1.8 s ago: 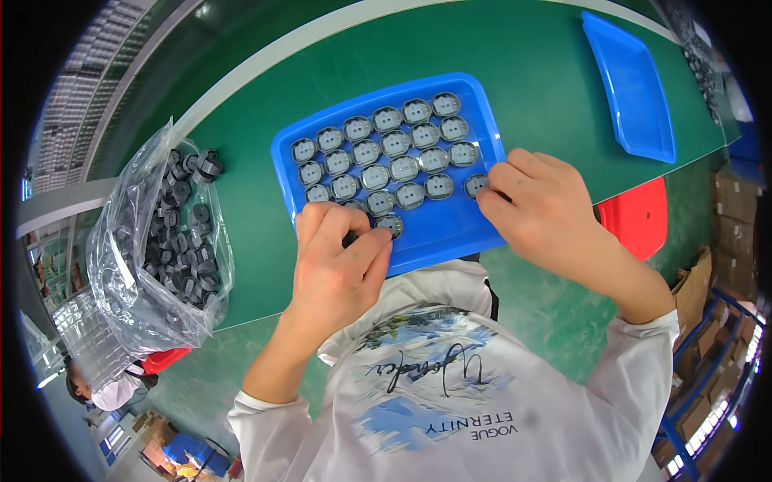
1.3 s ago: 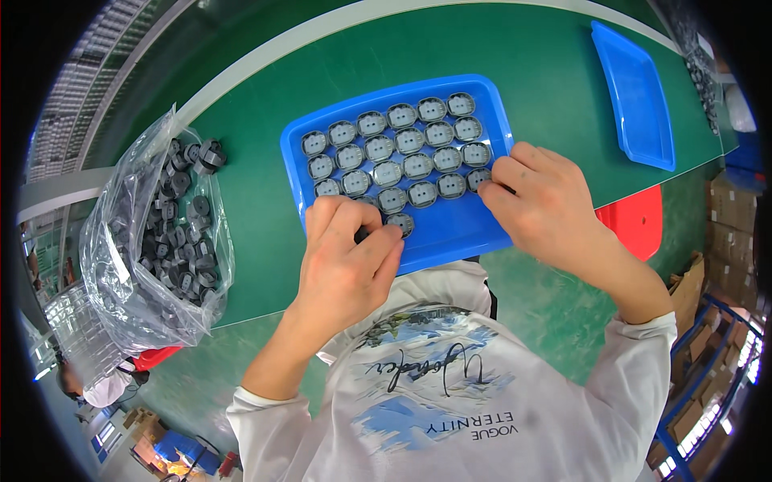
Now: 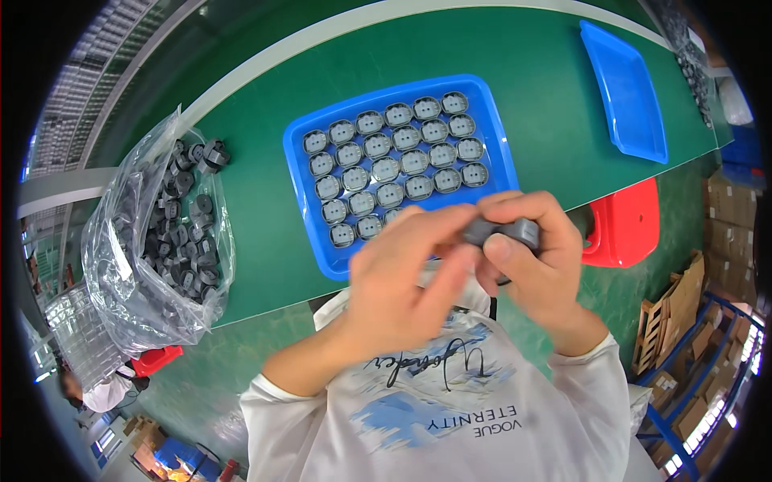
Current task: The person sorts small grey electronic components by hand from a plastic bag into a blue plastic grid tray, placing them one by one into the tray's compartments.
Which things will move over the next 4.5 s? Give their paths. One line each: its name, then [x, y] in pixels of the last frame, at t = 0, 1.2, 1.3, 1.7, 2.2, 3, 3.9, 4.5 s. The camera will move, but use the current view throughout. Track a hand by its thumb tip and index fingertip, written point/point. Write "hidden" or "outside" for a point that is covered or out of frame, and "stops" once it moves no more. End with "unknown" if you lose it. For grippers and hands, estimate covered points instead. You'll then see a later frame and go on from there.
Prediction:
small grey component: [480, 233] [273, 224] [271, 233] [270, 233] [385, 235] [426, 212] stops
small grey component: [521, 234] [542, 162] [541, 162] [547, 162] [557, 164] [463, 208] [453, 206] [453, 206]
left hand: [466, 259]/[466, 217] [278, 239]/[275, 229] [273, 246]/[271, 236] [274, 252]/[267, 237] [371, 258]/[373, 242] [422, 231]/[423, 228] [354, 248]/[346, 238] [348, 263]/[339, 250]
right hand: [488, 246]/[486, 214] [550, 181]/[547, 166] [549, 185]/[544, 168] [553, 181]/[545, 158] [558, 178]/[558, 160] [484, 228]/[480, 219] [498, 193]/[487, 172] [502, 209]/[489, 163]

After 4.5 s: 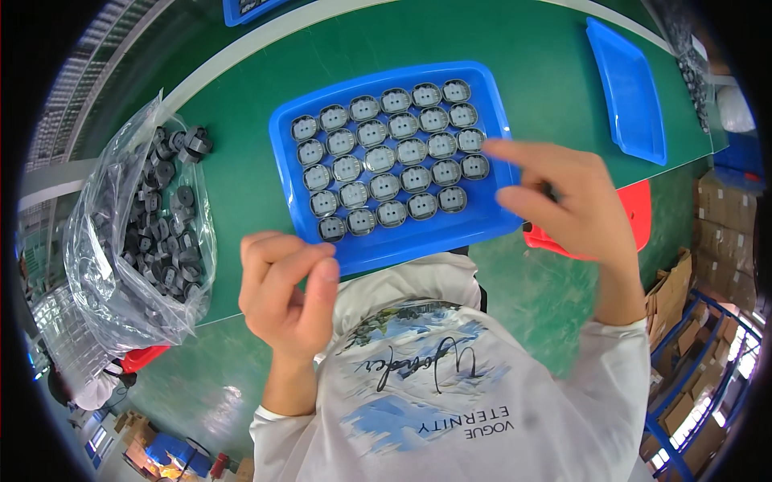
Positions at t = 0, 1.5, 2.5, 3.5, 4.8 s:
blue plastic tray: [396, 166] [396, 166] [396, 166] [396, 166] outside
small grey component: hidden [551, 138] [560, 130] [483, 192] hidden
left hand: [338, 258]/[328, 245] [242, 212]/[238, 201] [242, 212]/[234, 196] unknown
right hand: [503, 204]/[491, 155] [562, 134]/[562, 132] [562, 143]/[564, 129] [495, 213]/[494, 207] outside

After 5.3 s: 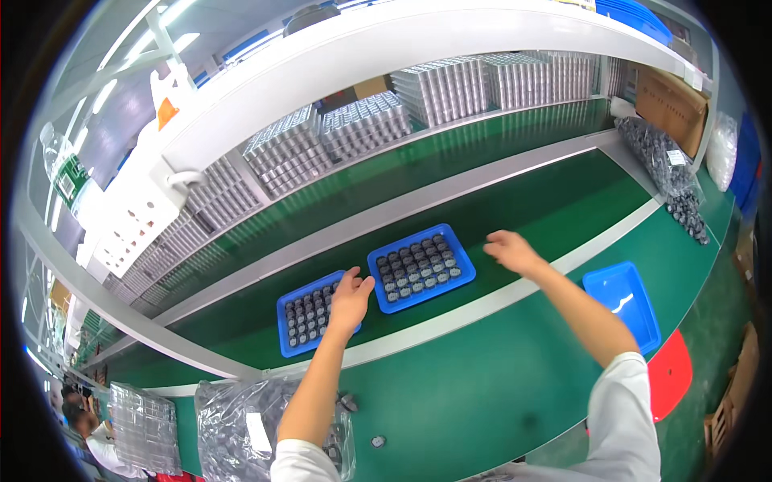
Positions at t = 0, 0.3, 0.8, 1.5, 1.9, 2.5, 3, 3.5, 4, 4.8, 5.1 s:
blue plastic tray: [624, 307] [624, 307] [620, 314] [599, 322] [534, 365] [448, 419] [454, 428] stops
handful of grey components: hidden hidden hidden hidden hidden hidden hidden [321, 385] [323, 392] [343, 392] [463, 395]
left hand: [370, 279]/[360, 268] [429, 273]/[427, 270] [440, 274]/[449, 242] [429, 284]/[430, 247] [408, 287]/[405, 250] [375, 417]/[341, 393] [352, 410]/[334, 399] [346, 407]/[325, 401] [343, 410]/[307, 396] [375, 411]/[348, 391] [464, 433]/[460, 400]
right hand: [486, 247]/[488, 243] [603, 264]/[612, 251] [649, 308]/[657, 300] [625, 303]/[625, 293] [553, 333]/[550, 318] [449, 381]/[436, 370] [341, 390]/[325, 380] [330, 394]/[320, 370] [326, 400]/[324, 378] [350, 409]/[341, 382] [465, 411]/[456, 386]

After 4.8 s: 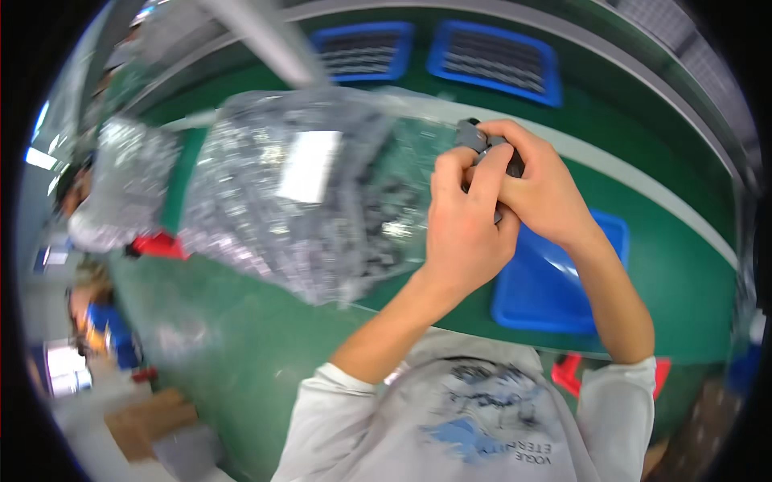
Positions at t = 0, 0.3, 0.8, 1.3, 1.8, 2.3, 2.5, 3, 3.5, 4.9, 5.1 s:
handful of grey components: [485, 151] [577, 247] hidden hidden hidden hidden hidden hidden hidden hidden hidden
small grey component: hidden hidden [566, 284] [567, 282] [559, 253] [545, 244] [544, 243] [552, 240] stops
small grey component: hidden hidden [536, 276] [536, 276] [536, 276] [536, 276] [536, 276] [526, 295] [520, 269] [522, 251] [525, 248]
small grey component: hidden hidden [536, 295] [536, 295] [536, 295] [536, 295] [536, 295] [528, 310] [552, 279] [545, 256] [545, 256]
left hand: [502, 199]/[508, 150] [551, 289]/[581, 250] [494, 281]/[510, 261] [515, 243]/[533, 232] [514, 247]/[526, 226] [509, 253]/[520, 237] [512, 255]/[519, 240] [494, 307]/[504, 295] [496, 287]/[502, 280] [504, 262]/[514, 256] [517, 281]/[533, 270]
right hand: [481, 177]/[480, 139] [566, 265]/[573, 233] [566, 313]/[571, 283] [564, 284]/[570, 272] [554, 270]/[560, 258] [545, 270]/[538, 252] [542, 268]/[536, 252] [516, 326]/[530, 308] [545, 300]/[554, 280] [563, 296]/[565, 279] [569, 324]/[568, 307]

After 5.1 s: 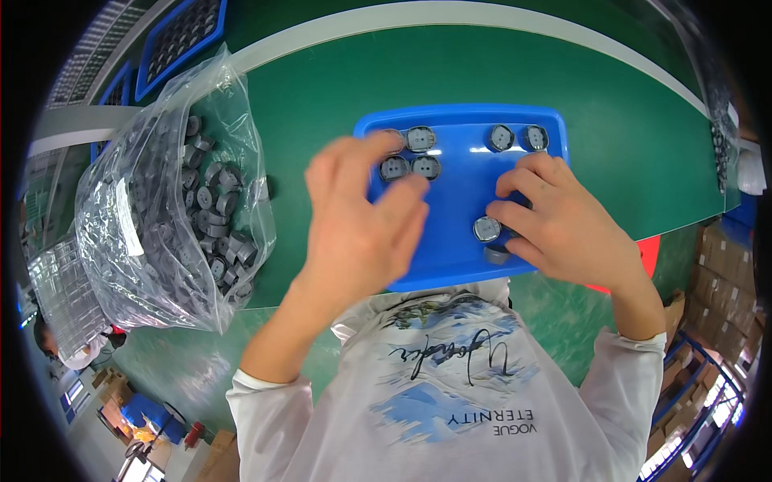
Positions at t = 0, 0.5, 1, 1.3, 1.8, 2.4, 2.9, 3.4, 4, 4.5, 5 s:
small grey component: [487, 228] [441, 216] [405, 210] [403, 204] [402, 193] stops
small grey component: hidden [484, 197] [491, 205] [452, 212] [439, 194] [429, 191] stops
small grey component: [496, 254] [496, 254] [496, 254] [496, 254] [496, 254] [496, 254] [487, 252] [481, 250] [449, 250] [423, 248] [422, 253]
left hand: [412, 211]/[424, 190] [427, 242]/[432, 228] [399, 239]/[403, 219] [399, 225]/[401, 214] [398, 211]/[404, 196] [397, 214]/[403, 199] [472, 272]/[496, 251] [469, 273]/[481, 254] [449, 279]/[441, 267] [421, 263]/[426, 246] [397, 209]/[408, 180]
right hand: [515, 234]/[502, 214] [485, 214]/[479, 189] [497, 215]/[490, 194] [470, 228]/[466, 217] [466, 216]/[460, 206] [457, 212]/[449, 200] [532, 194]/[527, 171] [450, 172]/[451, 160] [451, 187]/[455, 173] [445, 210]/[434, 193] [505, 173]/[498, 144]

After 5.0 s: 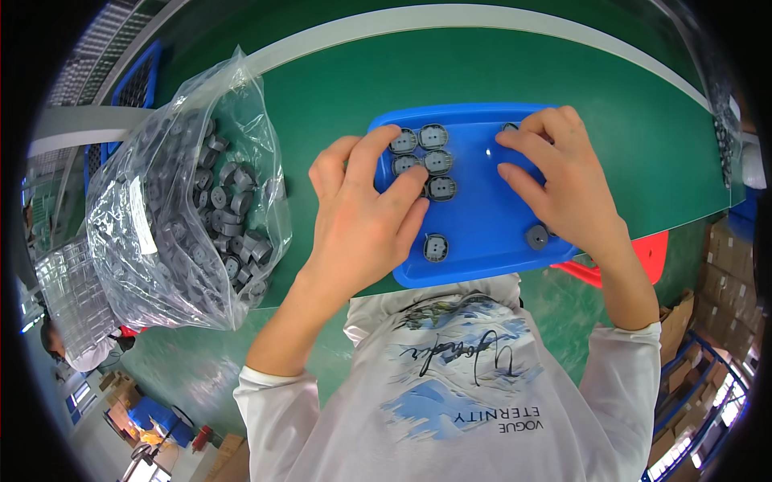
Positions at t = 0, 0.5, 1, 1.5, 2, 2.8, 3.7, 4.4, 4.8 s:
small grey component: [435, 248] hidden hidden hidden hidden [414, 216] hidden [414, 215] [414, 215]
small grey component: [509, 131] [486, 149] [488, 221] hidden hidden [443, 217] hidden [443, 213] [443, 213]
small grey component: [544, 135] [544, 135] [544, 135] [544, 135] [544, 135] [544, 135] [544, 135] [446, 241] [418, 243]
small grey component: [554, 170] [554, 170] [554, 170] [554, 170] [554, 170] [554, 170] [554, 170] [525, 200] [464, 241]
left hand: [411, 206]/[422, 177] [438, 264]/[443, 244] [454, 254]/[448, 244] [446, 243]/[443, 232] [456, 258]/[445, 247] [409, 237]/[414, 225] [460, 210]/[470, 192] [425, 260]/[429, 256] [409, 266]/[401, 264]
right hand: [515, 170]/[507, 142] [496, 185]/[487, 160] [507, 230]/[502, 222] [514, 225]/[511, 214] [514, 236]/[501, 223] [463, 240]/[459, 232] [567, 163]/[577, 153] [540, 207]/[542, 201] [475, 250]/[471, 246]

